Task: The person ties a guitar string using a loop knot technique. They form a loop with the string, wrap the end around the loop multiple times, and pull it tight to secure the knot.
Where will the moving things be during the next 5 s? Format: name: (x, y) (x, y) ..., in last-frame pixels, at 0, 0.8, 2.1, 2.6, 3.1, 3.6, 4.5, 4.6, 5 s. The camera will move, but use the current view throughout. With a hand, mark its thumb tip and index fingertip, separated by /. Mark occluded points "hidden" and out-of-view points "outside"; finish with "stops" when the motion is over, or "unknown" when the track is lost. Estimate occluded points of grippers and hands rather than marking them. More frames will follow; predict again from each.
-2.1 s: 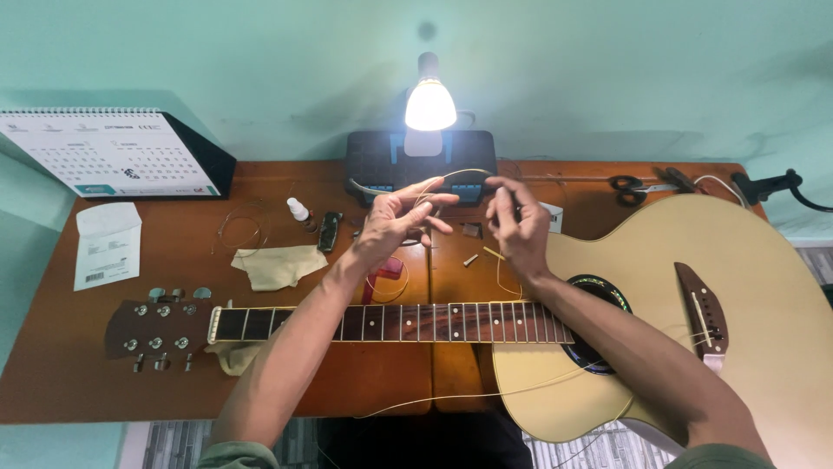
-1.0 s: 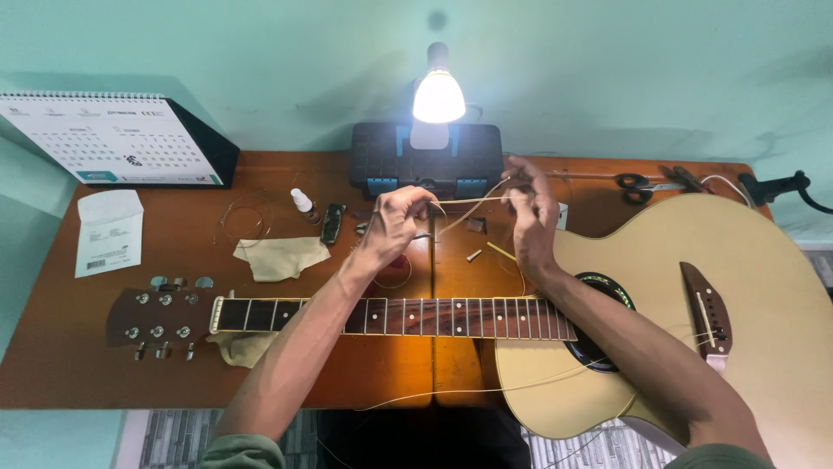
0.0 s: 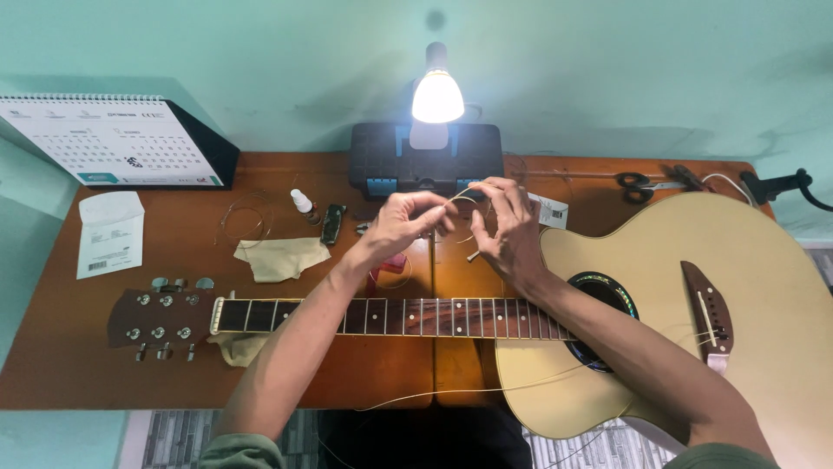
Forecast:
bronze guitar string: (462, 198) (452, 180) (469, 187) (440, 177) (433, 178) (434, 172) (460, 191) (462, 194) (447, 187)
left hand: (447, 210)/(460, 206) (422, 180)/(434, 193) (446, 193)/(459, 200) (411, 170)/(427, 174) (403, 170)/(416, 168) (407, 171)/(415, 164) (444, 205)/(456, 200) (444, 203)/(455, 199) (428, 186)/(437, 182)
right hand: (478, 213)/(473, 187) (496, 197)/(496, 184) (492, 183)/(491, 189) (507, 182)/(502, 177) (502, 190)/(495, 181) (484, 202)/(480, 192) (479, 199)/(471, 189) (478, 198)/(473, 196) (511, 185)/(503, 181)

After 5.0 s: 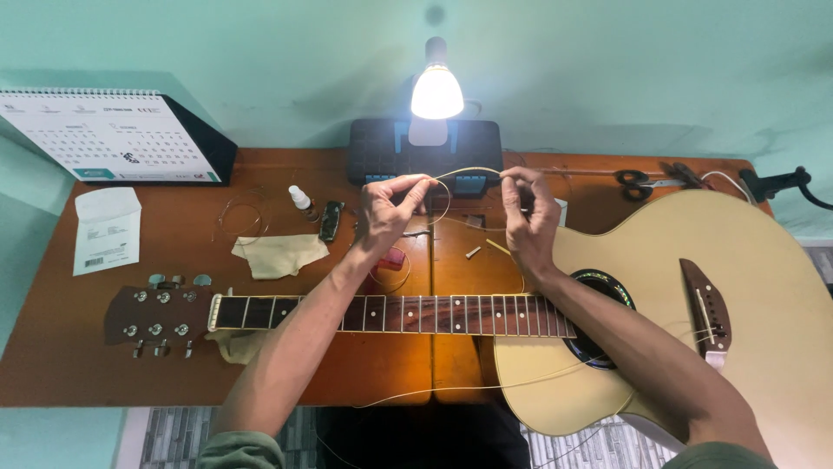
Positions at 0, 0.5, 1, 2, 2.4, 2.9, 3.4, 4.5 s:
bronze guitar string: (445, 184) (445, 179) (436, 166) (459, 190) (461, 185) (431, 172) (426, 172) (429, 184)
left hand: (426, 182)/(435, 179) (411, 173)/(421, 167) (399, 160)/(416, 161) (438, 198)/(456, 200) (441, 197)/(456, 201) (400, 166)/(412, 160) (399, 167)/(410, 162) (401, 172)/(414, 168)
right hand: (510, 181)/(502, 177) (500, 182)/(493, 174) (486, 196)/(480, 185) (482, 196)/(472, 178) (496, 190)/(481, 194) (503, 188)/(487, 193) (503, 195)/(485, 189) (449, 236)/(441, 231)

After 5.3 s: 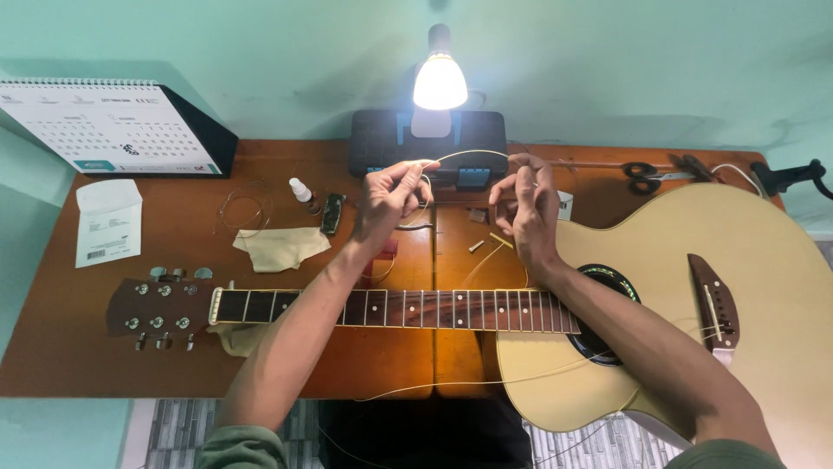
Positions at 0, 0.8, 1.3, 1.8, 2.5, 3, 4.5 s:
bronze guitar string: (450, 158) (450, 198) (456, 203) (454, 210) (454, 201) (458, 187) (445, 252)
left hand: (419, 167)/(437, 163) (441, 199)/(462, 179) (423, 198)/(450, 172) (421, 208)/(453, 186) (420, 199)/(453, 191) (422, 189)/(426, 195) (460, 203)/(468, 208)
right hand: (528, 171)/(511, 158) (454, 220)/(454, 194) (485, 211)/(473, 190) (489, 207)/(480, 181) (493, 222)/(458, 197) (477, 203)/(495, 159) (458, 226)/(453, 238)

